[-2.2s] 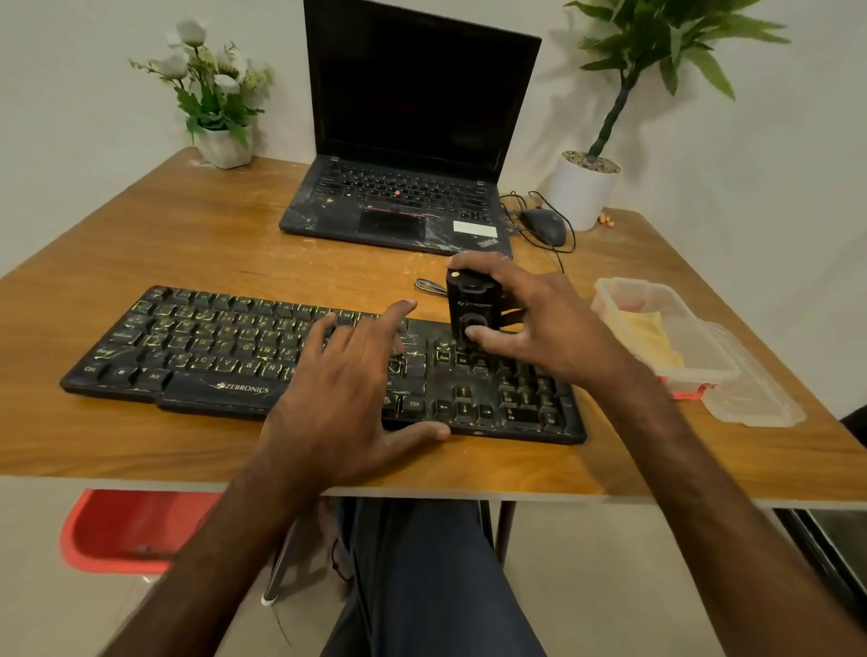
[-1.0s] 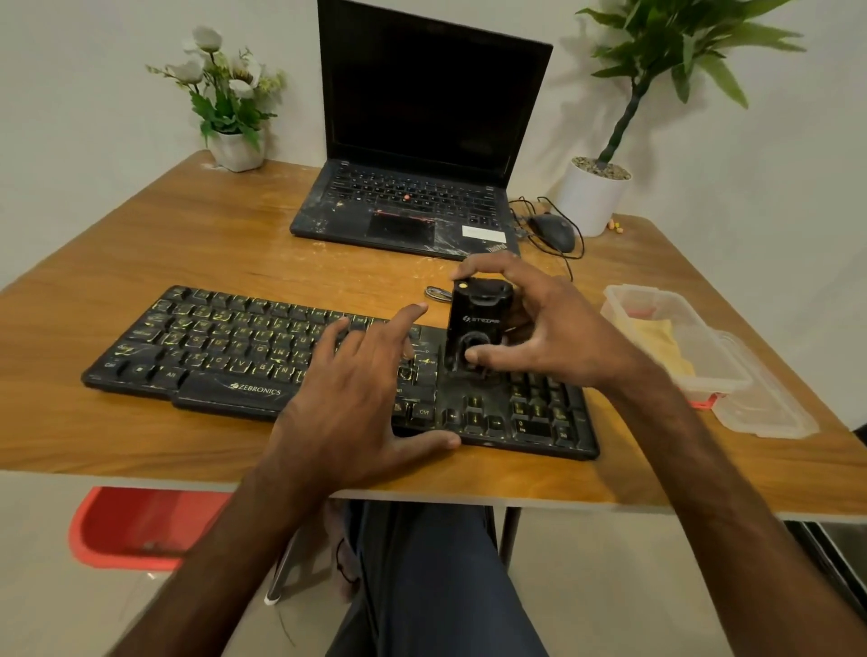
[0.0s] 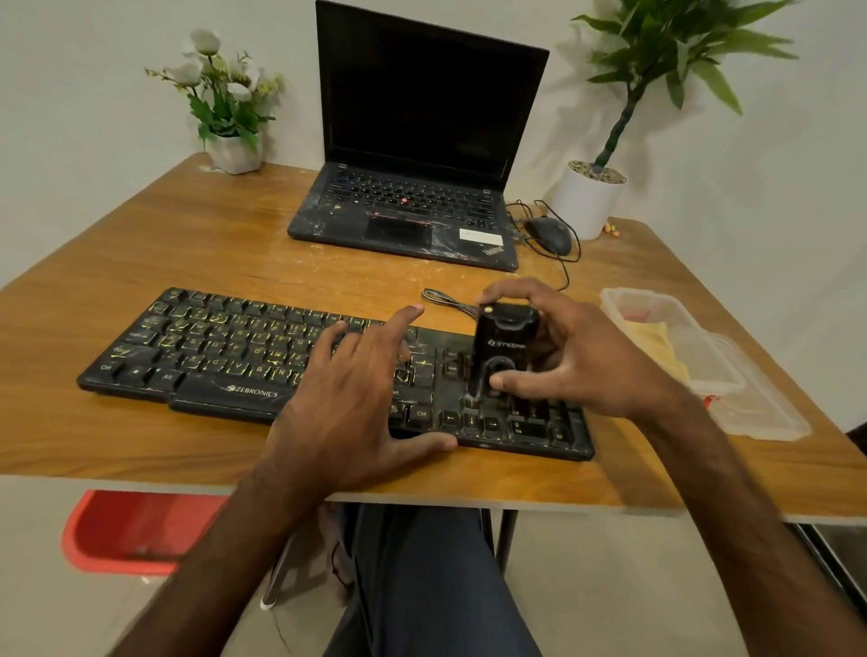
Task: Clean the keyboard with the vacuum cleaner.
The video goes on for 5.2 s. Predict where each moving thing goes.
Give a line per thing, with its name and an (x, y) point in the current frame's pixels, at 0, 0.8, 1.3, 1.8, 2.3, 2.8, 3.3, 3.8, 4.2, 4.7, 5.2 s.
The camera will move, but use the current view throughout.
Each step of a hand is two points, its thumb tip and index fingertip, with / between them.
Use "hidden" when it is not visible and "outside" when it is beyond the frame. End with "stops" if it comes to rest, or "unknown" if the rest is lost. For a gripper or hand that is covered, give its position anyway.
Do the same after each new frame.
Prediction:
small black handheld keyboard cleaner: (501, 352) (530, 321) (513, 374) (572, 340) (556, 331) (593, 403) (560, 414) (537, 380) (520, 388) (549, 404) (611, 384)
right hand: (498, 380)/(486, 297) (514, 345)/(518, 269) (507, 403)/(498, 318) (551, 372)/(562, 292) (543, 355)/(554, 282) (568, 434)/(590, 346) (540, 445)/(539, 355) (525, 412)/(518, 320) (511, 412)/(491, 329) (539, 434)/(525, 345) (587, 415)/(601, 332)

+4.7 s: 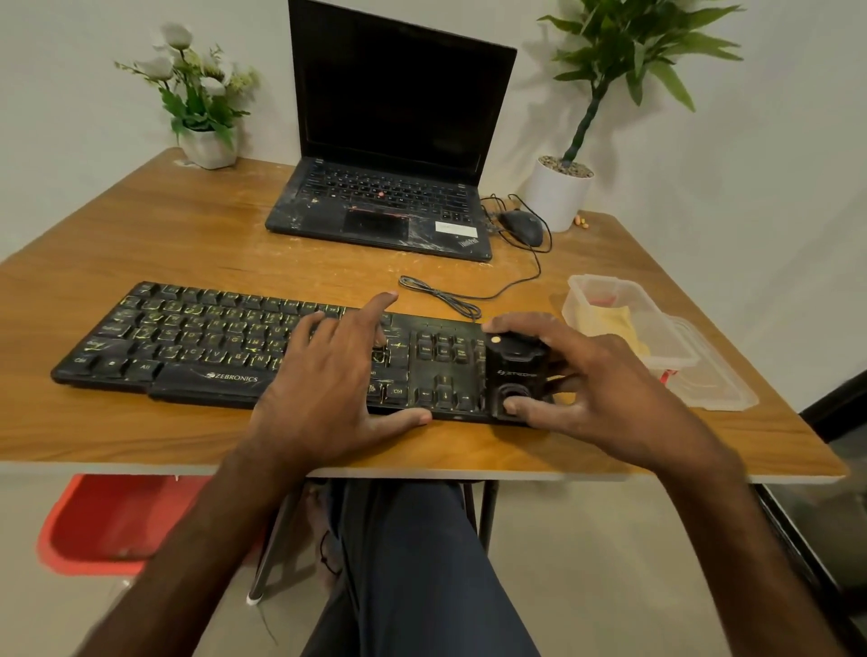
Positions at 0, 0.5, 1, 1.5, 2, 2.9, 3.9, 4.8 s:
small black handheld keyboard cleaner: (516, 377) (573, 358) (582, 346) (563, 350) (521, 359) (507, 340) (461, 341) (492, 336)
left hand: (431, 416)/(389, 290) (431, 414)/(389, 292) (431, 412)/(388, 293) (431, 414)/(388, 293) (432, 413)/(388, 293) (432, 414)/(390, 292) (433, 413)/(389, 292) (446, 407)/(402, 287)
right hand: (509, 405)/(493, 323) (553, 388)/(562, 309) (575, 355)/(616, 287) (542, 367)/(594, 300) (505, 385)/(535, 304) (490, 361)/(508, 288) (446, 362)/(456, 285) (467, 359)/(514, 292)

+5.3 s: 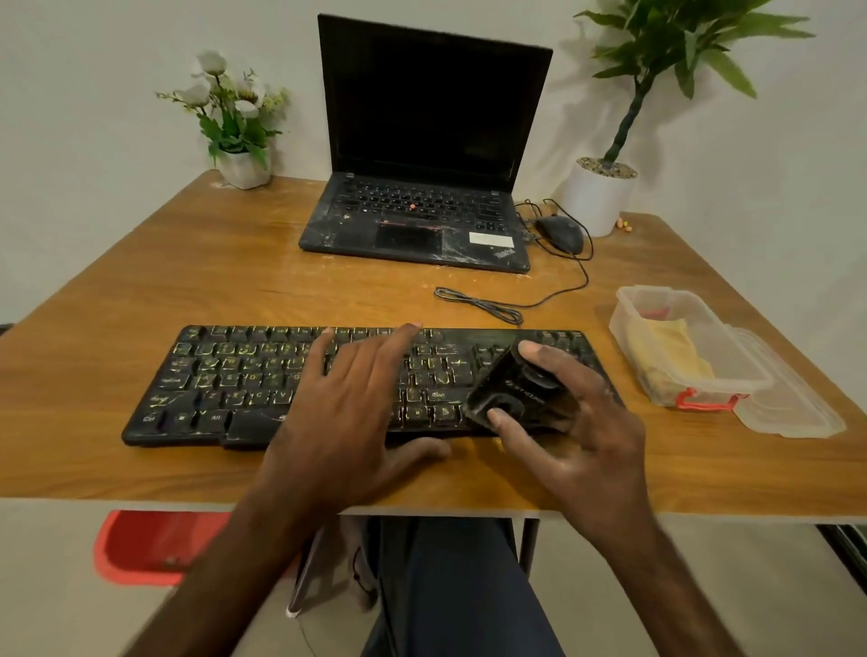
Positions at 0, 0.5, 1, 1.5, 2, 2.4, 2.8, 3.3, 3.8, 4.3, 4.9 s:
small black handheld keyboard cleaner: (515, 389) (502, 365) (493, 383) (464, 375) (473, 379) (475, 377) (489, 359) (457, 376) (445, 378) (450, 378) (483, 371)
right hand: (497, 420)/(531, 342) (492, 396)/(499, 318) (485, 416)/(498, 334) (456, 406)/(461, 327) (467, 412)/(474, 328) (469, 409)/(472, 329) (476, 388)/(489, 307) (452, 410)/(444, 328) (442, 410)/(431, 325) (445, 412)/(443, 325) (477, 404)/(469, 322)

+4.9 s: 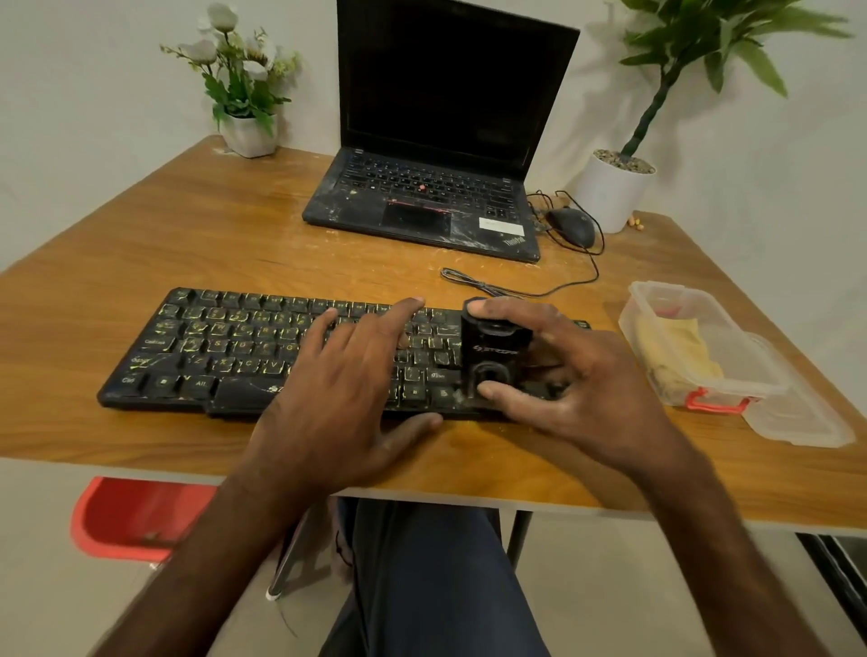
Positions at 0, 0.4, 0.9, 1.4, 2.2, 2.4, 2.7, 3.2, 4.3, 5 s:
small black handheld keyboard cleaner: (494, 352) (464, 356) (472, 352) (478, 323) (485, 340) (455, 333) (506, 332) (485, 329) (504, 311) (472, 315)
right hand: (485, 387)/(483, 298) (454, 390)/(456, 299) (467, 388)/(456, 299) (464, 353)/(475, 268) (481, 368)/(463, 283) (449, 364)/(442, 278) (495, 355)/(483, 266) (479, 355)/(475, 266) (492, 336)/(496, 256) (463, 341)/(463, 261)

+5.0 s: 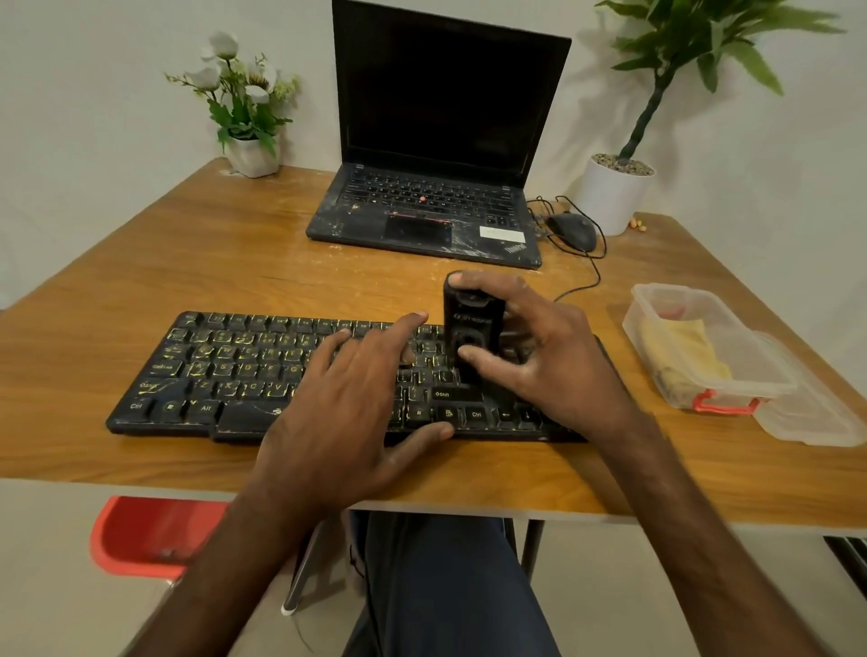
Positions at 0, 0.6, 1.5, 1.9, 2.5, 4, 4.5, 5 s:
small black handheld keyboard cleaner: (473, 325) (499, 304) (478, 306) (483, 349) (492, 337) (442, 310) (458, 304) (444, 341)
left hand: (453, 424)/(416, 312) (456, 424)/(417, 312) (453, 424)/(412, 308) (452, 424)/(410, 308) (452, 414)/(416, 312) (442, 389)/(403, 307) (440, 390)/(400, 304) (433, 392)/(395, 298)
right hand: (465, 351)/(462, 272) (483, 329)/(496, 252) (463, 335)/(472, 258) (478, 382)/(480, 298) (478, 370)/(488, 285) (441, 336)/(415, 263) (449, 335)/(441, 256) (442, 364)/(425, 287)

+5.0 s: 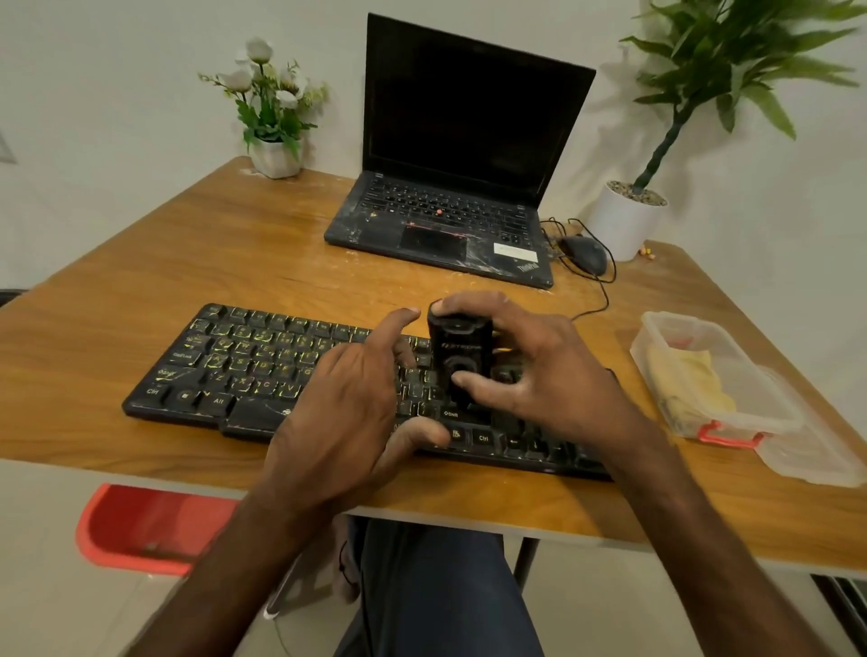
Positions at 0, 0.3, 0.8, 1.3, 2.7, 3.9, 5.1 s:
small black handheld keyboard cleaner: (462, 354) (477, 320) (478, 340) (477, 376) (439, 323) (464, 319) (467, 321)
right hand: (458, 377)/(447, 300) (465, 347)/(466, 269) (472, 368)/(467, 285) (467, 408)/(468, 322) (440, 346)/(427, 269) (451, 353)/(451, 273) (453, 346)/(479, 266)

